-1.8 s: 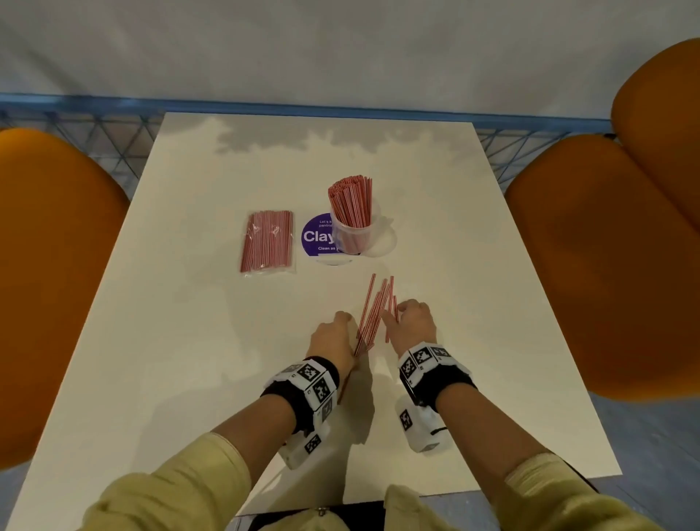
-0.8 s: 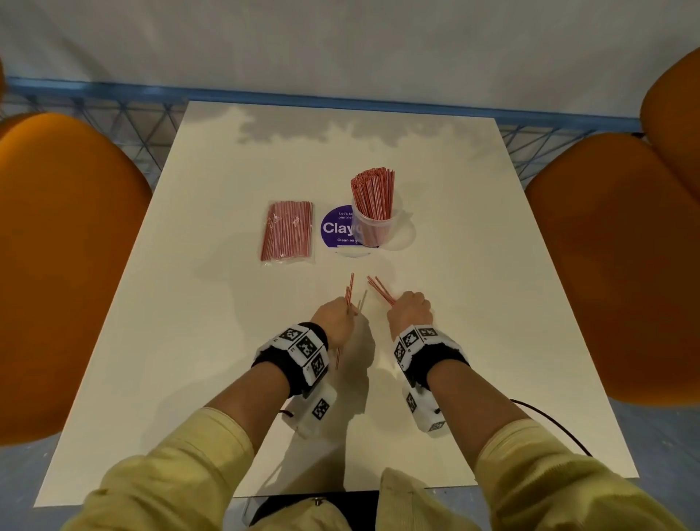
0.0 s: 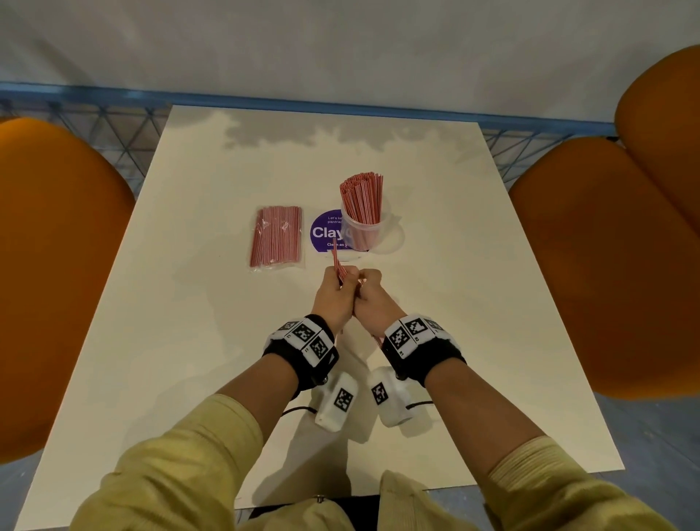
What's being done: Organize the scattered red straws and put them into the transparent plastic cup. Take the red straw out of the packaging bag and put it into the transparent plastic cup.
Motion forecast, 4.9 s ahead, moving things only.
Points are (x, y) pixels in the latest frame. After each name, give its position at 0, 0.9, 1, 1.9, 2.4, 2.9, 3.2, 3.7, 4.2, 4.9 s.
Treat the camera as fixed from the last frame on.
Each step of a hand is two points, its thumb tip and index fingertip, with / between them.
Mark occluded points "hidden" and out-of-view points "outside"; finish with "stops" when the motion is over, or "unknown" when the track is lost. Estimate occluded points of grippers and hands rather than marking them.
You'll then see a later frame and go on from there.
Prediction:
loose red straws: (342, 280) (343, 288) (344, 288) (323, 299) (311, 269) (322, 245) (332, 234) (337, 173) hidden hidden
left hand: (354, 267)/(353, 273) (364, 274)/(356, 272) (367, 278)/(356, 279) (320, 273)/(325, 267) (301, 233)/(317, 248) (322, 223)/(326, 222) (316, 197)/(322, 197) (316, 135)/(314, 136) (349, 175)/(352, 158) (280, 191)/(266, 178)
right hand: (351, 291)/(359, 275) (371, 244)/(353, 243) (372, 244)/(353, 243) (371, 305)/(378, 304) (321, 281)/(334, 275) (327, 259)/(318, 267) (326, 245)/(326, 256) (351, 188)/(361, 181) (363, 214)/(383, 173) (317, 201)/(303, 186)

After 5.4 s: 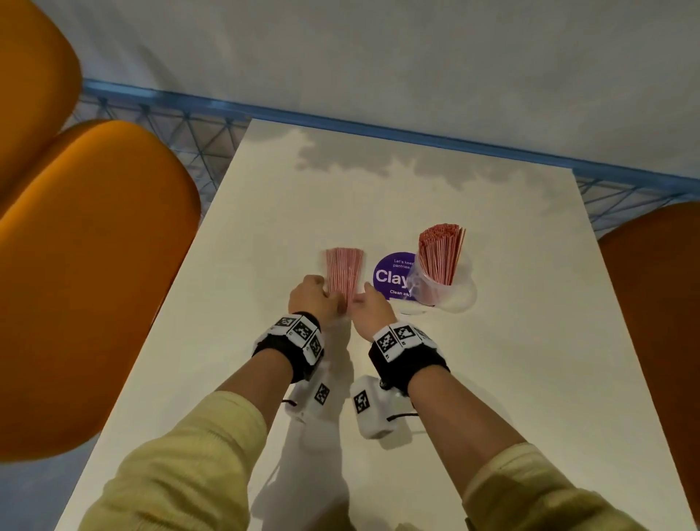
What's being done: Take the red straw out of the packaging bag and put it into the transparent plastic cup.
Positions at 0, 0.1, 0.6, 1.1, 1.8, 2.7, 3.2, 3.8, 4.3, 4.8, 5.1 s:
bundle of red striped straws: (343, 277) (344, 282) (343, 285) (351, 295) (321, 303) (320, 291) (367, 297) (413, 349) (419, 331) (423, 323) (424, 320)
clear plastic packaging bag: (343, 278) (344, 282) (345, 288) (357, 301) (358, 317) (367, 327) (397, 323) (415, 325) (419, 308) (426, 309) (422, 303)
left hand: (337, 291)/(319, 279) (349, 295)/(337, 303) (346, 297)/(348, 283) (346, 296)/(364, 283) (279, 274)/(284, 287) (272, 230)/(290, 241) (356, 203)/(348, 201) (415, 200)/(432, 177) (409, 181)/(365, 148) (409, 236)/(396, 252) (411, 255)/(395, 298)
right hand: (352, 305)/(355, 295) (350, 312)/(343, 301) (361, 287)/(360, 287) (360, 303)/(364, 296) (436, 308)/(428, 296) (462, 324)/(442, 320) (462, 339)/(449, 346) (455, 342)/(437, 347) (459, 334)/(448, 345) (459, 321)/(443, 325) (456, 316)/(431, 308)

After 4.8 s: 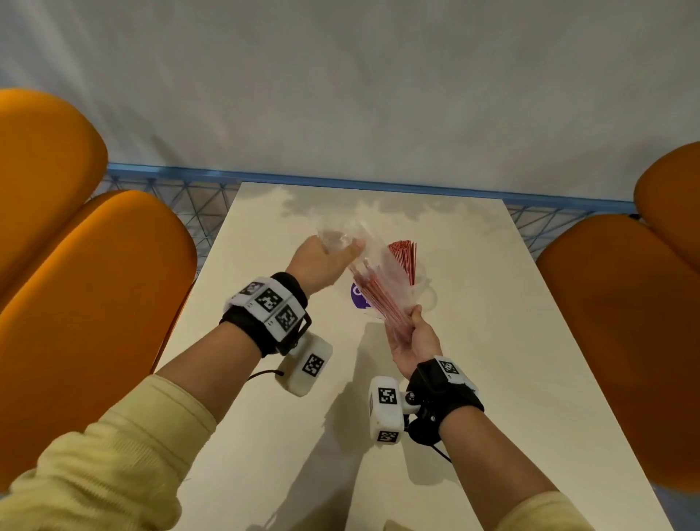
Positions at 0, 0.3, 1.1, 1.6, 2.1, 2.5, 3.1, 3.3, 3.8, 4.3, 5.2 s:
bundle of red striped straws: (384, 300) (386, 301) (386, 301) (376, 299) (378, 303) (363, 310) (418, 309) (427, 308) (413, 329) (391, 297) (405, 266)
clear plastic packaging bag: (376, 274) (375, 272) (377, 273) (338, 237) (318, 259) (309, 263) (319, 259) (371, 343) (372, 406) stops
left hand: (363, 234)/(357, 249) (368, 250)/(361, 284) (378, 253)/(366, 279) (353, 237)/(351, 238) (369, 252)/(357, 281) (352, 244)/(356, 266) (346, 252)/(345, 260) (388, 346)/(366, 324) (389, 349)/(361, 328) (381, 258)/(383, 272) (401, 244)/(400, 235)
right hand: (416, 305)/(403, 308) (413, 302)/(394, 299) (414, 295)/(397, 297) (406, 292)/(385, 294) (398, 288)/(378, 291) (347, 327)/(347, 317) (405, 318)/(405, 327) (413, 316)/(414, 325) (402, 341)/(404, 345) (384, 312)/(384, 290) (392, 281)/(417, 255)

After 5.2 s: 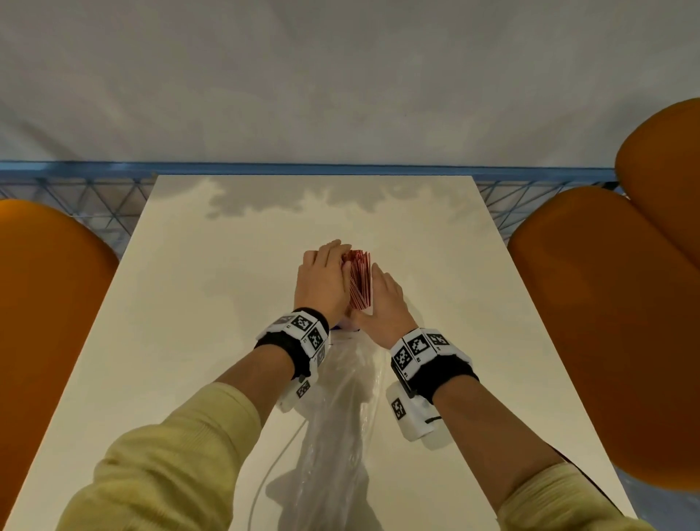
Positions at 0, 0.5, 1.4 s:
left hand: (346, 259)/(346, 244) (348, 269)/(341, 234) (332, 255)/(321, 225)
right hand: (337, 307)/(370, 266) (348, 304)/(372, 259) (359, 299)/(383, 264)

